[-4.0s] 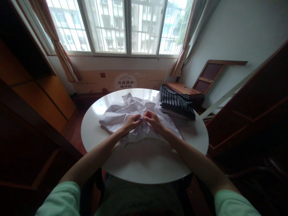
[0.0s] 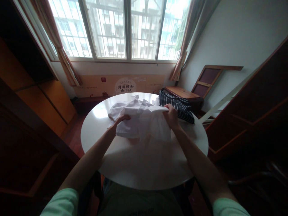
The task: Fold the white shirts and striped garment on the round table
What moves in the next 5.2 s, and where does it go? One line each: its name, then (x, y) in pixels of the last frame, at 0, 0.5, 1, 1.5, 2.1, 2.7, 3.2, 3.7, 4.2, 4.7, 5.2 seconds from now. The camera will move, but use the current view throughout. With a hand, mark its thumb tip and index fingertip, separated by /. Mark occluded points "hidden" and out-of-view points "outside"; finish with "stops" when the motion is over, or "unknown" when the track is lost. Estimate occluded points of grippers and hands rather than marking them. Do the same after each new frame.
left hand: (129, 116)/(131, 117) (137, 116)/(137, 113) (141, 119)/(138, 120) (139, 117)/(135, 122) (138, 118)/(134, 123) (139, 119)/(133, 124) (139, 119)/(134, 124) (139, 118)/(132, 124) (139, 119)/(134, 124) (139, 119)/(135, 123) (139, 119)/(132, 124)
right hand: (163, 109)/(163, 109) (153, 117)/(153, 114) (144, 121)/(146, 120) (141, 121)/(142, 123) (142, 119)/(142, 118) (143, 121)/(142, 119) (142, 121)/(142, 120) (144, 117)/(143, 119) (143, 122)/(142, 119) (142, 120)/(144, 122) (144, 118)/(146, 120)

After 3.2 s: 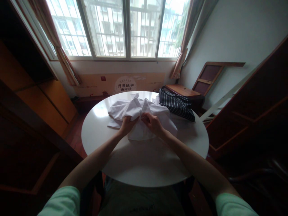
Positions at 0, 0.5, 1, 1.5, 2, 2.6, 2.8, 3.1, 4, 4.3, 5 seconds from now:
left hand: (139, 117)/(134, 123) (139, 117)/(133, 123) (139, 118)/(134, 123) (139, 118)/(135, 122) (139, 118)/(132, 123) (143, 120)/(138, 121) (142, 120)/(138, 121) (142, 121)/(138, 122) stops
right hand: (142, 119)/(142, 119) (144, 116)/(143, 117) (143, 120)/(142, 118) (143, 118)/(145, 121) (144, 116)/(146, 118) (143, 116)/(144, 118) (142, 117)/(143, 118) (142, 118)/(142, 118) (142, 121)/(141, 120) (142, 120)/(142, 120) (143, 122)/(145, 124)

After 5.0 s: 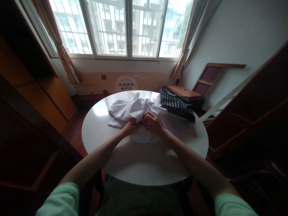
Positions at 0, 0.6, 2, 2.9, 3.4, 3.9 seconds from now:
right hand: (144, 122)/(146, 123) (143, 120)/(146, 121) (144, 118)/(147, 119) (145, 118)/(147, 119) (144, 118)/(147, 116) (144, 119)/(149, 117)

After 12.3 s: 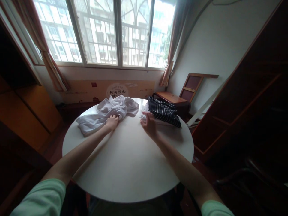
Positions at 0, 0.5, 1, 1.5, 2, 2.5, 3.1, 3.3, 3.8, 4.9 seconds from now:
black garment with white stripes: (163, 112) (165, 111) (129, 128) (127, 132) (127, 134) (127, 136) stops
left hand: (117, 121)/(118, 119) (118, 122)/(120, 115) (113, 116)/(114, 116) (121, 122)/(123, 119) (126, 128)/(130, 125) (127, 130)/(130, 125) (126, 128)/(129, 127) (128, 131)/(129, 128) stops
right hand: (142, 120)/(141, 114) (162, 112)/(162, 110) (120, 141)/(117, 140) (128, 131)/(125, 129) (130, 134)/(129, 134) (128, 137)/(128, 137) (127, 132)/(131, 133) (127, 132)/(131, 133) (127, 132)/(132, 133) (131, 131)/(131, 133)

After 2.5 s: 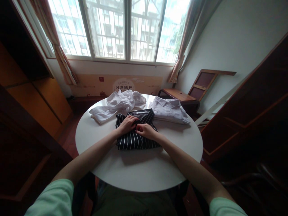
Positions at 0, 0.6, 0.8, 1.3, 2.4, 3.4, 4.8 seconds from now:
left hand: (135, 124)/(139, 120) (135, 123)/(137, 122) (136, 126)/(137, 123) (137, 127)/(137, 125) (136, 125)/(138, 124) (136, 126)/(138, 125) (131, 116)/(131, 114)
right hand: (136, 131)/(136, 131) (136, 126)/(139, 127) (135, 126)/(139, 128) (136, 127)/(140, 128) (139, 126)/(139, 128) (139, 125)/(140, 127) (137, 126)/(140, 126)

